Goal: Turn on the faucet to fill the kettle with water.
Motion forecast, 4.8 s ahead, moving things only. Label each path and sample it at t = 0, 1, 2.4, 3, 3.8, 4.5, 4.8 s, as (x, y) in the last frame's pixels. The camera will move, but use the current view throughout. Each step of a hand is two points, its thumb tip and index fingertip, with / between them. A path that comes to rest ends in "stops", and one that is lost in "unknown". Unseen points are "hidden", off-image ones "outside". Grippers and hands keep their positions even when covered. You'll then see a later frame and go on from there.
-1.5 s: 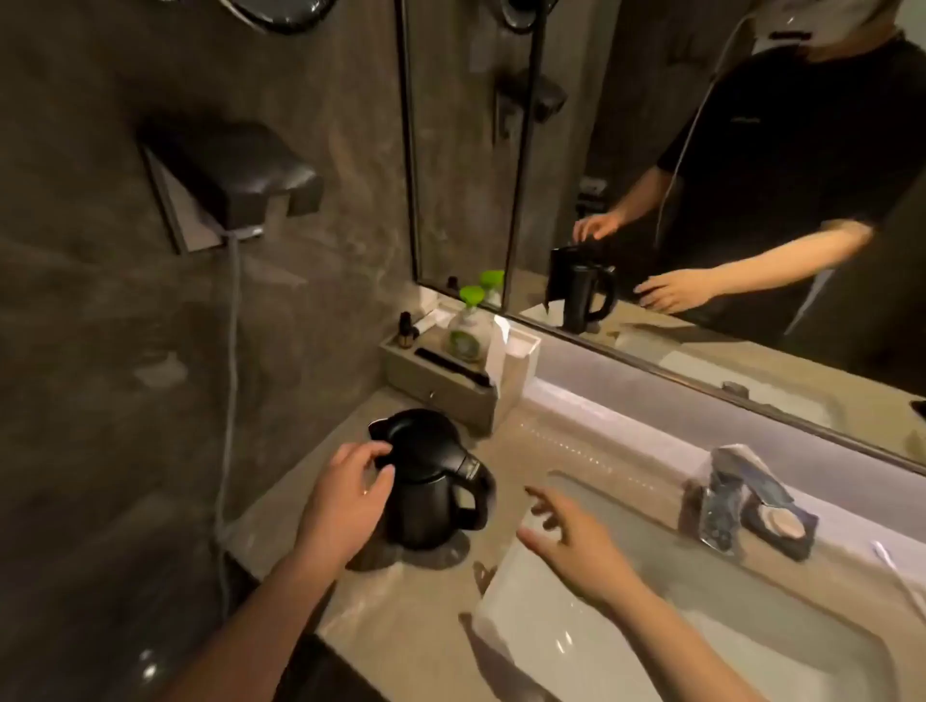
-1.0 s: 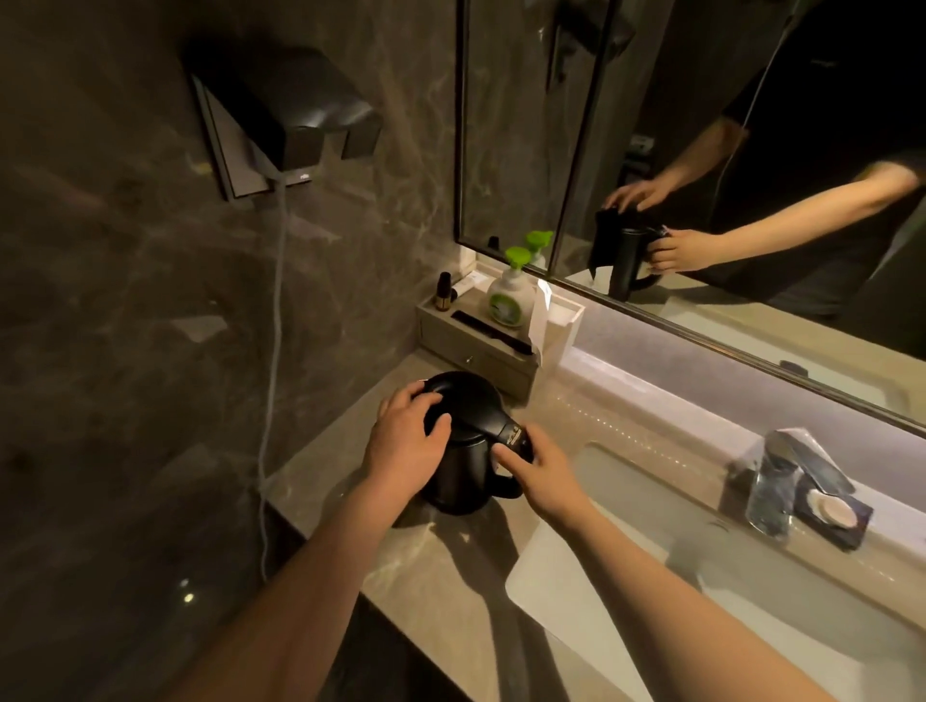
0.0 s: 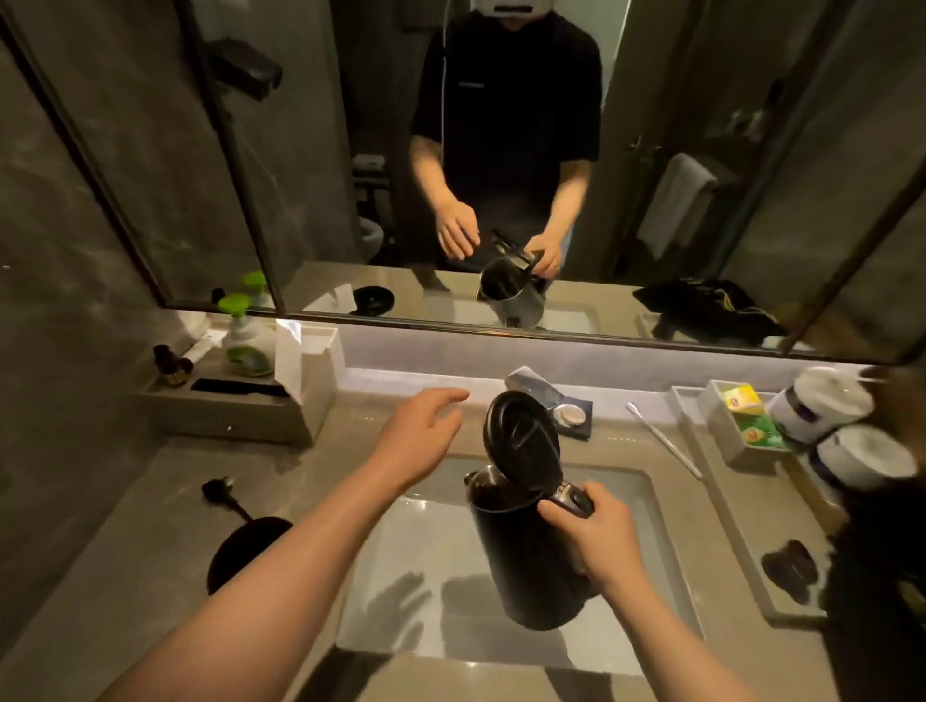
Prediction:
black electric kettle: (527, 538) (544, 502) (538, 502) stops
left hand: (457, 413)/(466, 392) (540, 406)/(550, 387) (526, 404)/(538, 381) (522, 407)/(538, 380) stops
right hand: (543, 507)/(559, 510) (571, 493)/(588, 507) (562, 487)/(574, 498) (560, 491)/(575, 502) stops

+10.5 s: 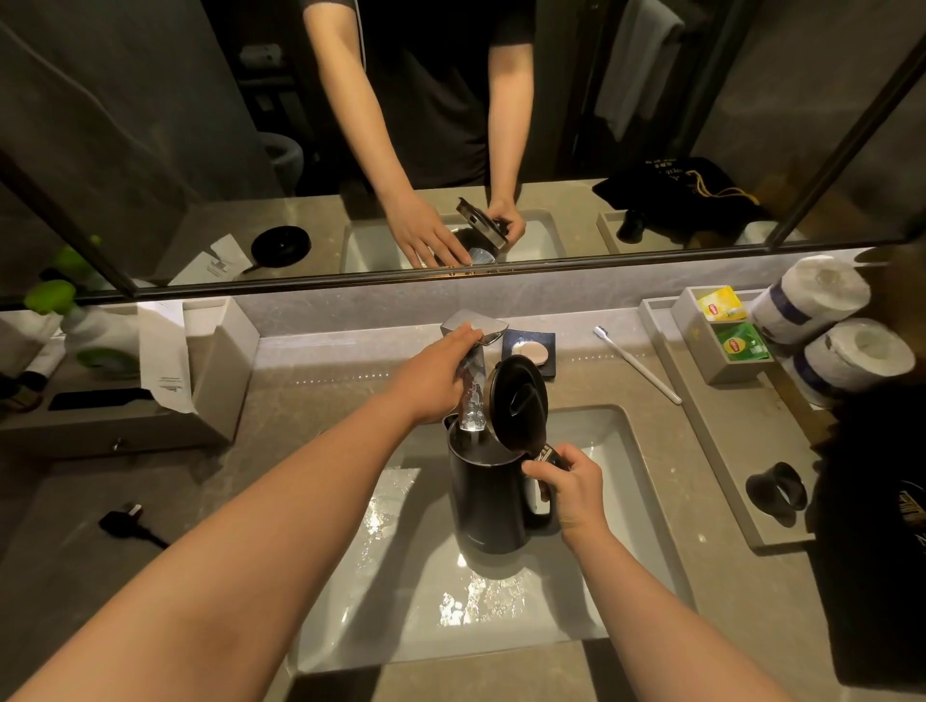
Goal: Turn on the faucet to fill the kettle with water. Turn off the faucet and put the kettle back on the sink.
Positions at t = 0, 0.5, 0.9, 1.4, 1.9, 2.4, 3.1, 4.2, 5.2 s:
black electric kettle: (493, 481) (496, 481) (494, 480) (494, 480) (492, 480) (492, 479) (553, 494) (477, 507) (77, 612)
left hand: (464, 374)/(479, 324) (468, 373)/(478, 325) (463, 369)/(477, 325) (457, 369)/(480, 326) (449, 374)/(482, 327) (441, 383)/(491, 344) (519, 408)/(528, 383) (405, 447)/(425, 436) outside
right hand: (524, 465)/(541, 473) (525, 468)/(540, 473) (525, 468)/(541, 474) (524, 469)/(542, 475) (523, 470)/(542, 476) (523, 471)/(543, 477) (585, 495)/(603, 493) (535, 495)/(546, 471) (134, 565)/(138, 538)

